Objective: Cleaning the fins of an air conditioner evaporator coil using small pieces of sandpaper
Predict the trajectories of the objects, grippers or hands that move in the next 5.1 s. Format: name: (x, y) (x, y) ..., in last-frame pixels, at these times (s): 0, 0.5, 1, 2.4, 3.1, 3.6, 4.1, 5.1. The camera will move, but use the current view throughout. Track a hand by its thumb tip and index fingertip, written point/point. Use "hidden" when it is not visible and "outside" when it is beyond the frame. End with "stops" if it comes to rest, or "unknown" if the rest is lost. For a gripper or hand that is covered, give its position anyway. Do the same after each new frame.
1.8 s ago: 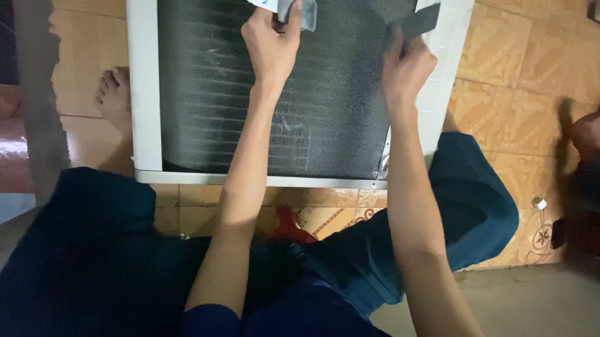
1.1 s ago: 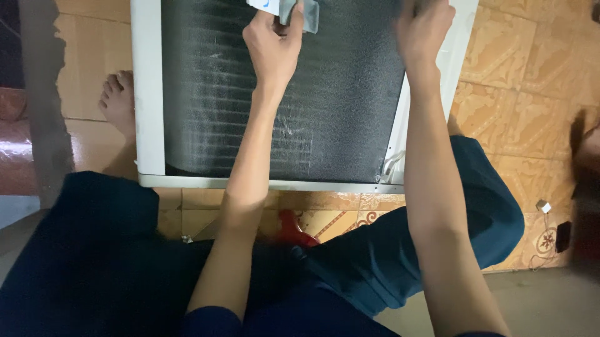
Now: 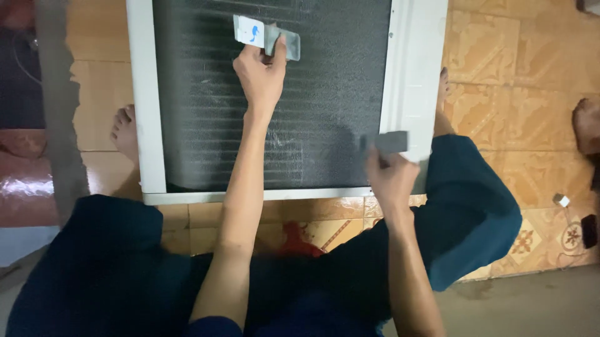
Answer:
grey metal strip with white and blue label: (267, 37) (266, 37) (266, 37) (264, 35) (263, 38) (266, 38) (361, 80) (498, 34)
plain grey metal strip: (384, 143) (390, 89) (383, 87) (390, 45) (383, 32) (386, 99) (415, 90) (555, 64)
left hand: (283, 40)/(276, 35) (283, 40)/(275, 26) (284, 41)/(274, 25) (282, 38)/(273, 24) (281, 42)/(273, 29) (284, 42)/(275, 27) (390, 91)/(381, 95) (355, 76)/(355, 37)
right hand: (373, 150)/(378, 162) (379, 84)/(377, 89) (373, 82)/(369, 86) (375, 53)/(375, 60) (386, 40)/(381, 7) (384, 102)/(372, 95) (403, 106)/(401, 89) (548, 65)/(547, 47)

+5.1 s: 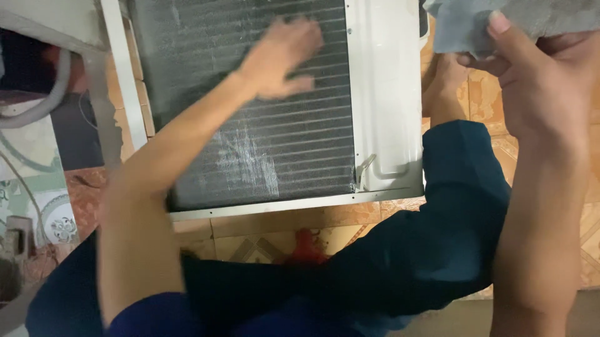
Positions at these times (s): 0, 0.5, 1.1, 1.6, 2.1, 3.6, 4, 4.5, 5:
grey metal strip with white and blue label: (433, 6) outside outside outside outside outside outside outside outside
plain grey metal strip: (516, 21) (526, 18) (530, 8) (526, 7) (515, 3) (486, 1) outside outside outside
left hand: (317, 83)/(319, 45) (296, 46)/outside outside (316, 59)/(287, 3) (311, 38)/outside (263, 21)/outside (350, 43)/outside (349, 57)/(341, 14) (354, 51)/(325, 2)
right hand: (504, 23)/(502, 3) (506, 21)/(504, 9) (509, 15)/outside (519, 10)/(517, 6) (507, 6)/(503, 1) (478, 3)/outside outside outside outside

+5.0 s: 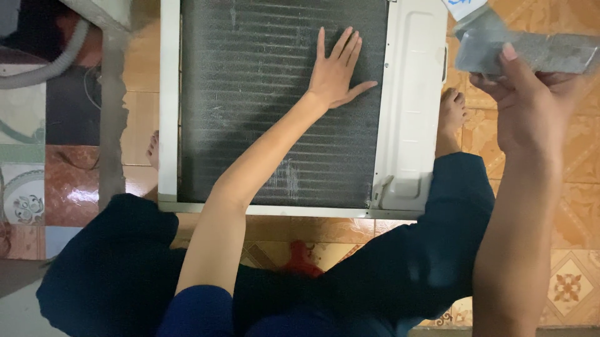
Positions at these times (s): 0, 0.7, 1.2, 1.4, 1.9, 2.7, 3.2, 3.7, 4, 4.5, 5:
grey metal strip with white and blue label: (474, 15) (485, 20) (496, 14) (492, 11) (494, 13) (493, 9) (493, 11) (502, 10) (503, 10) (501, 9) (494, 13)
plain grey metal strip: (528, 52) (536, 53) (537, 48) (535, 48) (540, 53) (544, 52) (545, 56) (550, 54) (548, 56) (538, 56) (540, 62)
left hand: (377, 82)/(358, 37) (374, 76)/(374, 34) (347, 49)/(326, 10) (377, 106)/(376, 67) (308, 17)/(263, 1) (279, 6)/outside (354, 93)/(343, 41) (347, 81)/(344, 41) (339, 50)/(322, 18) (345, 95)/(344, 51) (263, 19)/(226, 1)
right hand: (513, 56)/(536, 40) (522, 54)/(529, 47) (535, 50)/(539, 42) (531, 49)/(535, 41) (533, 55)/(537, 50) (535, 53)/(550, 45) (533, 58)/(550, 44) (541, 55)/(551, 49) (540, 57)/(562, 49) (542, 55)/(543, 49) (534, 61)/(546, 58)

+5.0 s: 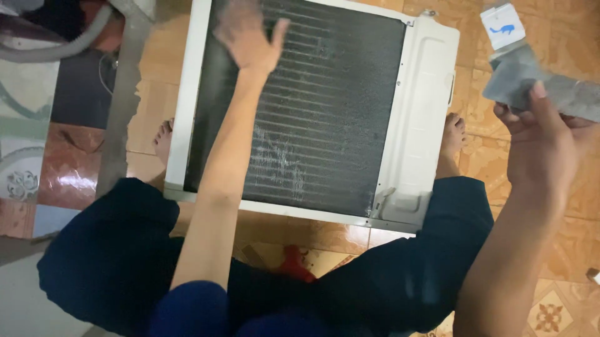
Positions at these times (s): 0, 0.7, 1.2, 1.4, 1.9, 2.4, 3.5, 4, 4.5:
grey metal strip with white and blue label: (509, 45) (487, 51) (479, 53) (476, 52) (481, 57) (485, 61) (493, 59) (450, 63) (295, 121)
plain grey metal strip: (546, 93) (524, 93) (518, 93) (517, 92) (526, 100) (530, 102) (539, 102) (503, 99) (373, 126)
left hand: (285, 23)/(250, 1) (281, 52)/(249, 17) (290, 61)/(262, 25) (320, 65)/(313, 26) (306, 40)/(290, 12) (273, 27)/(241, 4) (362, 130)/(364, 92) (357, 153)/(364, 115) (318, 112)/(322, 90)
right hand: (542, 91)/(551, 90) (522, 93)/(523, 96) (514, 93)/(520, 91) (512, 92)/(524, 84) (517, 99)/(527, 91) (521, 103)/(535, 96) (529, 103)/(538, 98) (541, 92)/(554, 85) (450, 93)/(452, 86)

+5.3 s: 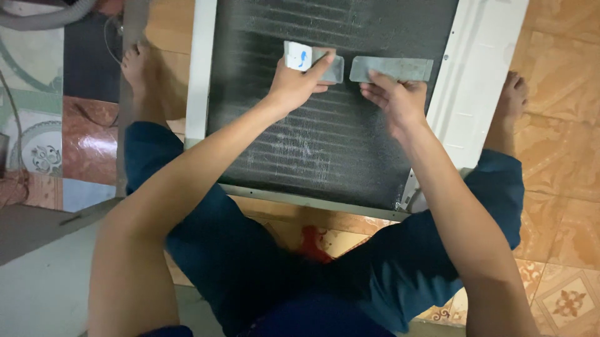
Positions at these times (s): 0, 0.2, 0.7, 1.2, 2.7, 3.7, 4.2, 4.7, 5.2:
plain grey metal strip: (391, 70) (387, 69) (386, 69) (382, 71) stops
right hand: (375, 74)/(374, 73) (369, 74)/(369, 74) (369, 74)/(369, 72) (365, 76)/(365, 73) stops

